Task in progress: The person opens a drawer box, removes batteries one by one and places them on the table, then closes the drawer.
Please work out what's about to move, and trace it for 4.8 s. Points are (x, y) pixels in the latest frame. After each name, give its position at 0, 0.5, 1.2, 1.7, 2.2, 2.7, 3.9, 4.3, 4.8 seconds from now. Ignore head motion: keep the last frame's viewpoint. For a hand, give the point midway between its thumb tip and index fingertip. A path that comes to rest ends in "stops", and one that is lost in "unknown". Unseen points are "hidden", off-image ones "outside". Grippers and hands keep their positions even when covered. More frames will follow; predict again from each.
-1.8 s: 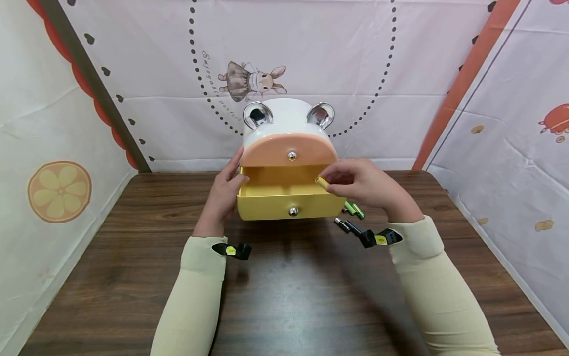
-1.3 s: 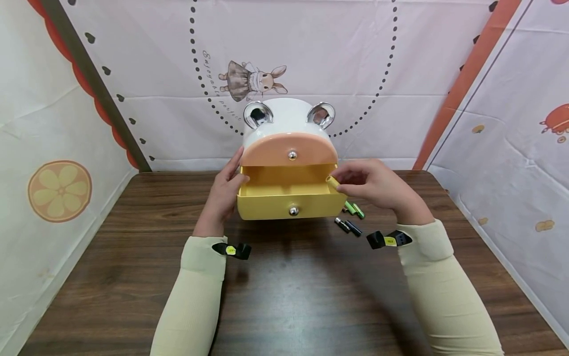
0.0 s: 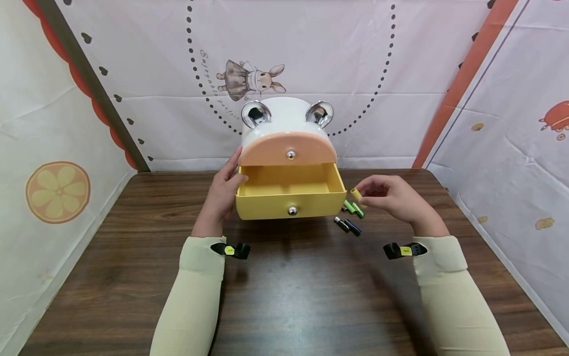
yellow battery: (357, 196) (361, 202) (363, 213) (362, 221) (363, 226) stops
right hand: (355, 197) (358, 204) (359, 214) (360, 220) (361, 225) (361, 227) (358, 218) (350, 218) (325, 235)

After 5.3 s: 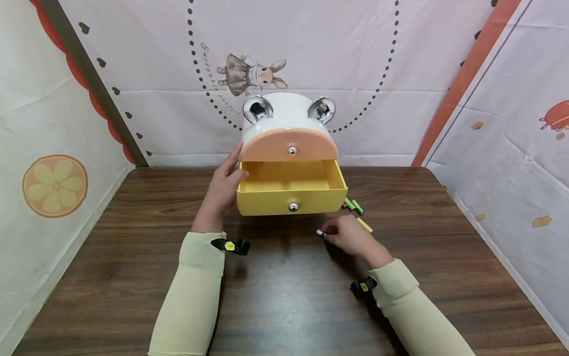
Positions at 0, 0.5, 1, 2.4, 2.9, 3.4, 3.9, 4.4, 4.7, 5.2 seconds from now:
black battery with silver end: (324, 236) (340, 229) (341, 228) stops
yellow drawer: (292, 197) (292, 197) (292, 197) (292, 197) (292, 197) (292, 197) (291, 196) (291, 190) (290, 186) (290, 180)
right hand: (321, 237) (337, 229) (337, 229) (323, 222) (305, 216) (289, 214) (287, 211) (287, 204) (286, 198) (284, 191)

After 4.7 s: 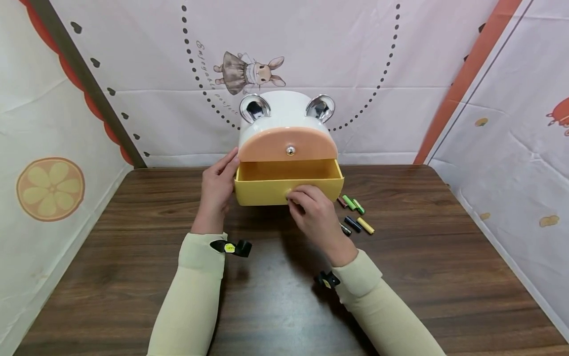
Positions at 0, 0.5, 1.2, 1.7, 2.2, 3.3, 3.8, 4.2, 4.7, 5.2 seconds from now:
yellow drawer: (289, 187) (288, 181) (288, 174) stops
right hand: (284, 200) (282, 192) (282, 182) (281, 178) (283, 177) (285, 177) (297, 174) (284, 190) stops

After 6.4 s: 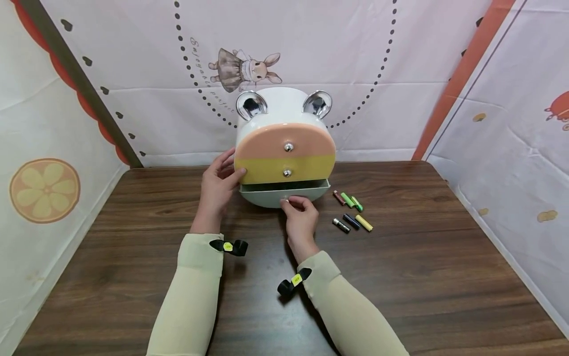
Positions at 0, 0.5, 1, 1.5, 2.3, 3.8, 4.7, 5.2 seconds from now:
pale green drawer: (284, 195) (285, 197) (286, 200) (286, 203) (286, 213) stops
left hand: (236, 157) (237, 164) (238, 167) (236, 169) stops
right hand: (280, 199) (281, 202) (281, 206) (282, 211) (283, 221) (290, 211) (293, 187) (291, 191)

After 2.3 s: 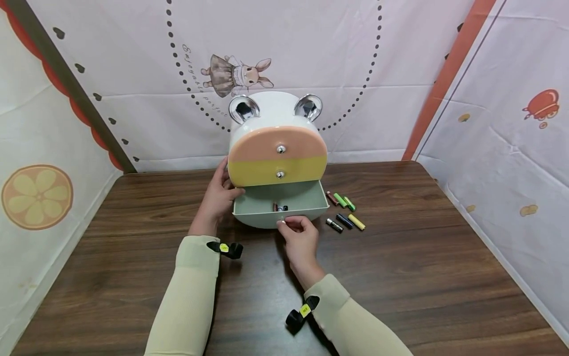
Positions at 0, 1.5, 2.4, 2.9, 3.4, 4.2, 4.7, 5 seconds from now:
right hand: (277, 222) (284, 211) (286, 188) (284, 192) (281, 196) (280, 207) (287, 209) (285, 206)

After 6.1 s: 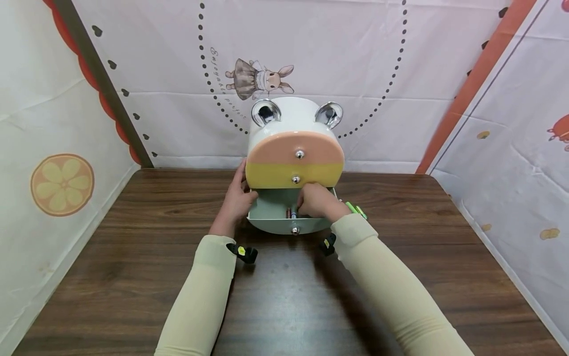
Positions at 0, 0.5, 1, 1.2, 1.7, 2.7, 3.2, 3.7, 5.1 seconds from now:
dark navy battery: (300, 212) (303, 209) (313, 208) (317, 208) (327, 208) (350, 215) (356, 225) (357, 231) (363, 244)
right hand: (302, 211) (297, 207) (303, 205) (307, 204) (317, 204) (341, 212) (349, 221) (353, 228) (358, 240)

